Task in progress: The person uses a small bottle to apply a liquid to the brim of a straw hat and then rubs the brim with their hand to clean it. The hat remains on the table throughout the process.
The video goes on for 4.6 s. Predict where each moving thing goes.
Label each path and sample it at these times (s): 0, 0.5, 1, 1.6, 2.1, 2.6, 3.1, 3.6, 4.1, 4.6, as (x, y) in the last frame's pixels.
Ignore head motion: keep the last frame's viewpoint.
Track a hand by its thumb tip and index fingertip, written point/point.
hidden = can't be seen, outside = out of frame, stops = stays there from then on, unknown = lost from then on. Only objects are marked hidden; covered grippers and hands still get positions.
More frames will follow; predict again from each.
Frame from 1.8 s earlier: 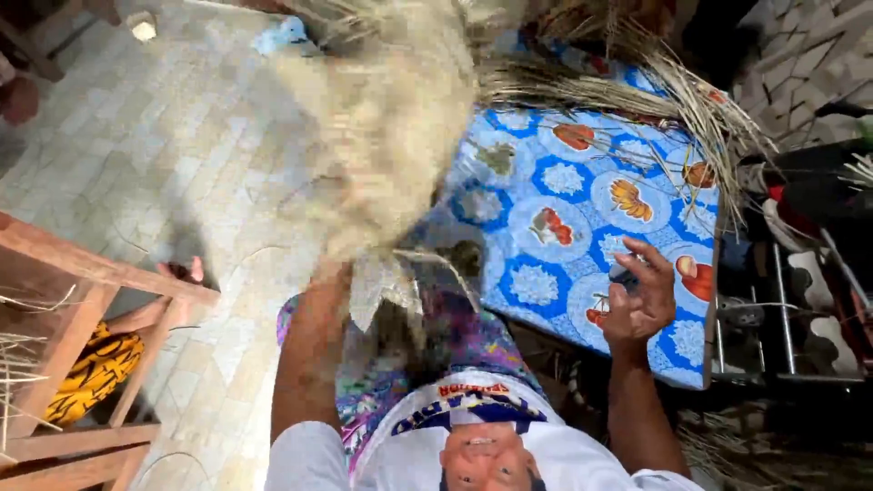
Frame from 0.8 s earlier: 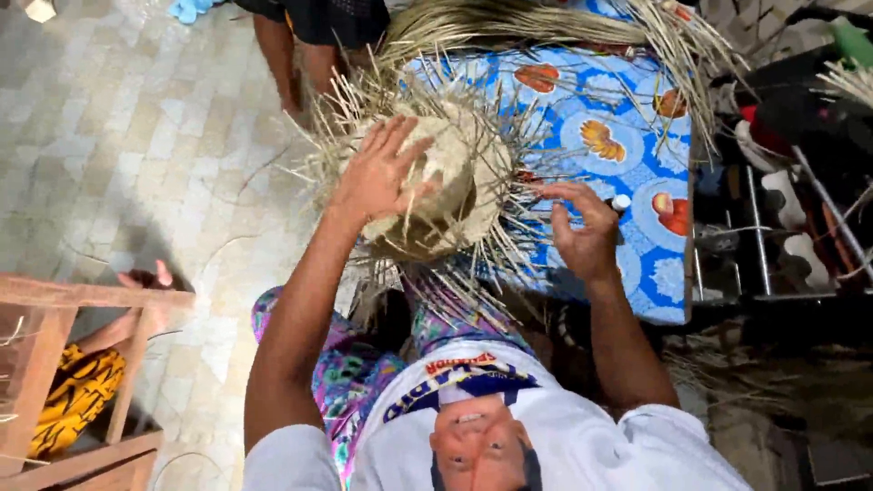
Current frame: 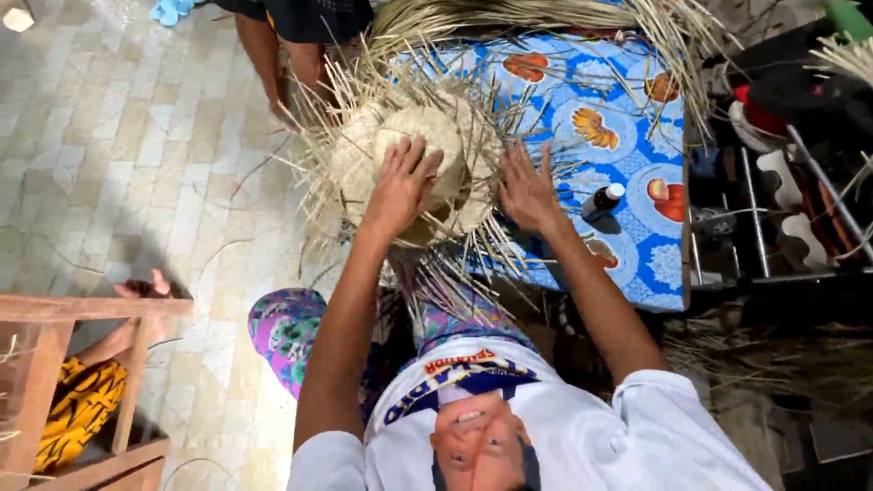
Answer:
woven straw hat: (415, 161) (412, 166) (408, 164) (411, 159) (408, 158) (422, 151) (428, 142) (429, 144) (428, 157) (427, 159)
left hand: (439, 184)/(443, 157) (528, 208)/(534, 180) (499, 237)/(473, 197) (481, 252)/(473, 212) (479, 254)/(470, 214) (460, 244)/(448, 230) (494, 238)/(488, 200) (489, 242)/(480, 202) (464, 260)/(461, 223) (497, 257)/(492, 212)
right hand: (487, 182)/(500, 152) (478, 224)/(485, 183) (499, 231)/(485, 202) (468, 185)/(460, 151) (463, 184)/(455, 151) (466, 213)/(476, 180) (496, 122)/(485, 114) (474, 136)/(477, 125) (472, 133)/(474, 148) (499, 118)/(477, 130)

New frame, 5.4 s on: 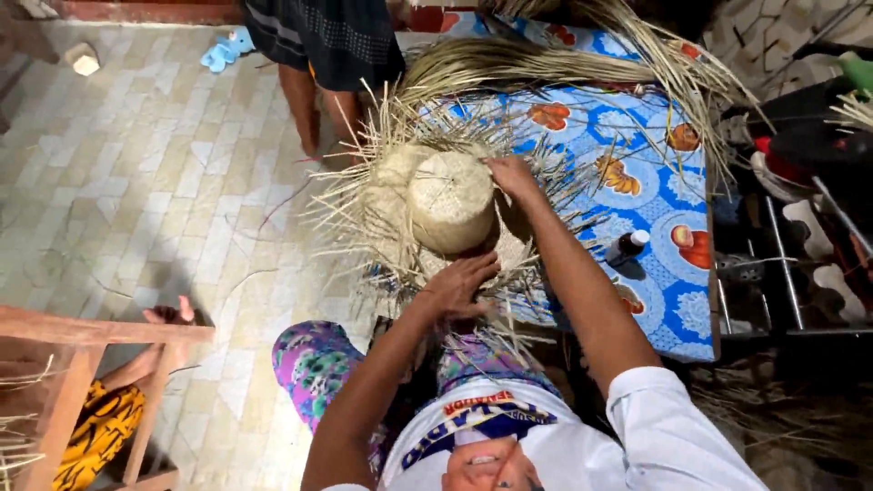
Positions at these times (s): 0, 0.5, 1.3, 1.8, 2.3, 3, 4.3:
woven straw hat: (447, 202) (445, 203) (450, 203) (424, 197) (423, 195) (425, 195) (427, 208)
small dark bottle with white cap: (626, 247) (626, 247) (630, 250) (632, 244) (626, 247) (626, 247) (672, 215)
left hand: (498, 308)/(503, 263) (493, 302)/(494, 266) (491, 309)/(495, 269) (479, 291)/(479, 254) (477, 288)/(479, 252) (478, 289)/(478, 252) (572, 273)/(578, 250)
right hand: (482, 158)/(484, 162) (489, 184)/(484, 176) (636, 231)/(668, 218) (605, 238)/(635, 221) (606, 271)/(670, 235) (608, 289)/(658, 270) (680, 200)/(692, 184)

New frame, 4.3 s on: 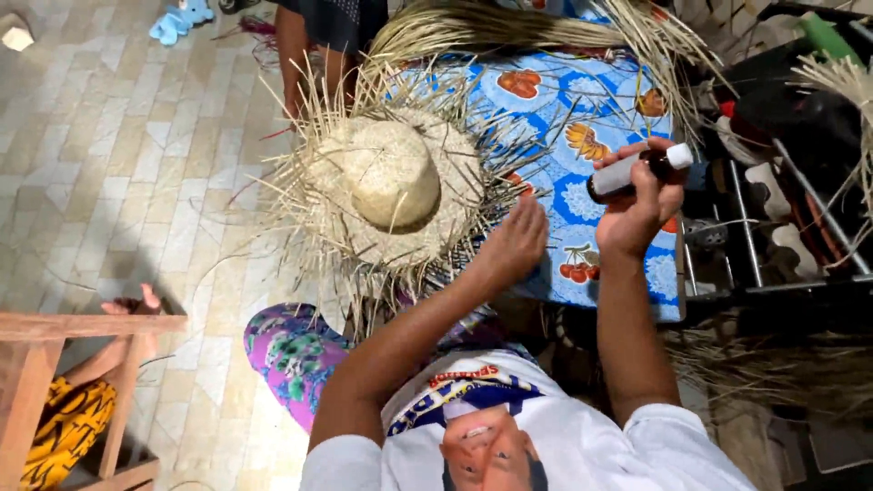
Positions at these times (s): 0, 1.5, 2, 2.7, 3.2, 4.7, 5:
woven straw hat: (391, 177) (388, 169) (386, 170) (385, 173) (381, 167) (406, 154) (408, 162)
small dark bottle with white cap: (634, 173) (462, 186) (505, 108) (454, 184) (439, 136) (539, 255) (485, 245)
left hand: (540, 238)/(545, 214) (482, 259)/(458, 213) (479, 261)/(455, 214) (477, 263)/(454, 216) (474, 263)/(451, 214) (523, 280)/(514, 221) (494, 269)/(490, 230)
right hand: (641, 158)/(653, 141) (469, 159)/(456, 179) (533, 67)/(510, 85) (461, 155)/(451, 173) (443, 115)/(434, 135) (572, 229)/(543, 242) (498, 210)/(477, 209)

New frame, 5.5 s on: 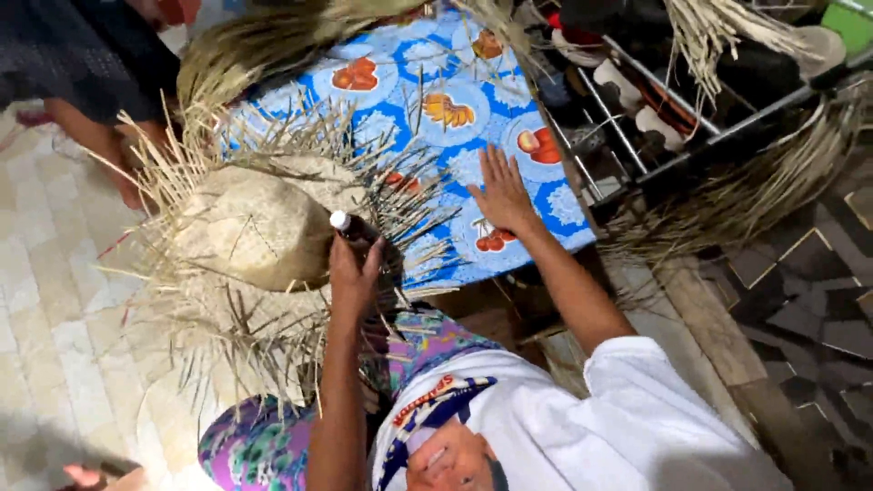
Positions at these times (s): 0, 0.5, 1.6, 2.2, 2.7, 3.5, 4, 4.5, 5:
woven straw hat: (266, 232) (271, 230) (312, 207) (423, 181) (445, 173) (446, 183) (443, 187) (442, 185) (446, 190)
small dark bottle with white cap: (352, 229) (363, 229) (400, 217) (506, 221) (512, 235) (621, 181) (628, 151) (525, 174) (517, 196)
left hand: (379, 244)/(353, 225) (392, 247)/(367, 243) (426, 232)/(395, 213) (524, 245)/(498, 213) (522, 263)/(508, 228) (511, 255)/(511, 229) (558, 254)/(572, 225) (536, 272)/(503, 219) (522, 292)/(504, 235)
right hand: (466, 186)/(481, 155) (453, 201)/(453, 172) (499, 235)/(499, 201) (518, 235)/(523, 223) (570, 252)/(574, 240) (634, 183)/(626, 148) (656, 105)/(629, 118) (514, 155)/(523, 148) (538, 160)/(518, 181)

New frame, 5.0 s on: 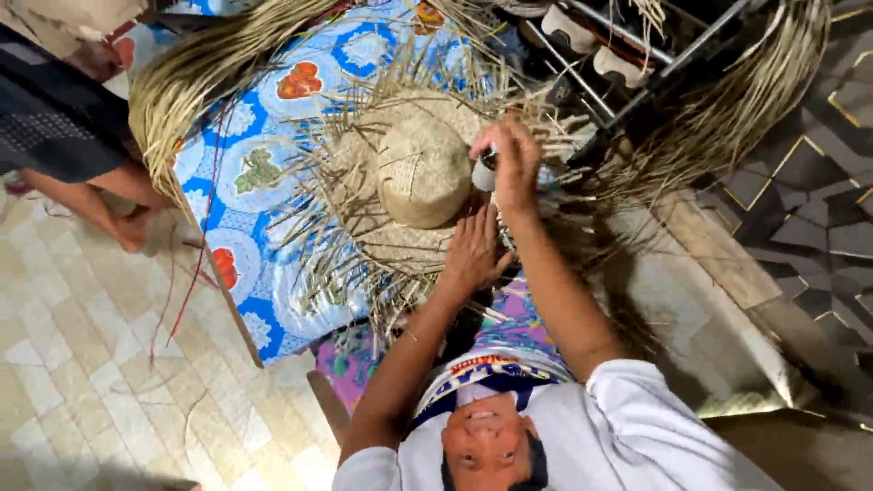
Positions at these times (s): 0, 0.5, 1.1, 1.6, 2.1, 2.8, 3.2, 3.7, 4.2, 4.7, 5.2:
small dark bottle with white cap: (487, 166) (496, 197) (494, 157) (470, 128) (469, 127) (470, 126) (492, 174) (492, 188) (481, 137) (485, 128) (477, 143)
left hand: (519, 258)/(491, 205) (513, 258)/(490, 211) (511, 261)/(490, 210) (509, 266)/(490, 210) (505, 262)/(488, 207) stops
right hand: (500, 126)/(486, 151) (497, 168)/(489, 191) (501, 126)/(483, 158) (478, 101)/(465, 127) (480, 103)/(463, 128) (475, 100)/(463, 126) (498, 140)/(483, 168) (497, 150)/(484, 178) (485, 103)/(475, 134) (492, 90)/(479, 122) (480, 112)/(468, 140)

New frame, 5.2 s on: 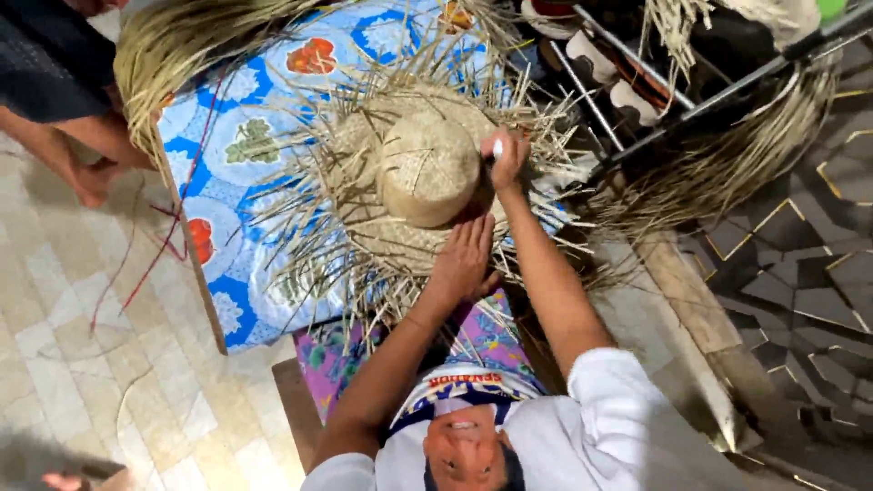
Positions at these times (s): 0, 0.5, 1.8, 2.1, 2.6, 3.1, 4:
woven straw hat: (427, 169) (427, 172) (427, 169) (427, 166) (425, 167) (427, 166) (424, 145)
small dark bottle with white cap: (492, 155) (498, 195) (507, 195) (501, 138) (502, 149) (497, 173) (492, 164)
right hand: (501, 125)/(483, 151) (512, 158)/(489, 185) (522, 159)/(500, 186) (513, 99)/(496, 130) (516, 115)/(497, 144) (507, 142)/(489, 169) (506, 132)/(489, 154)

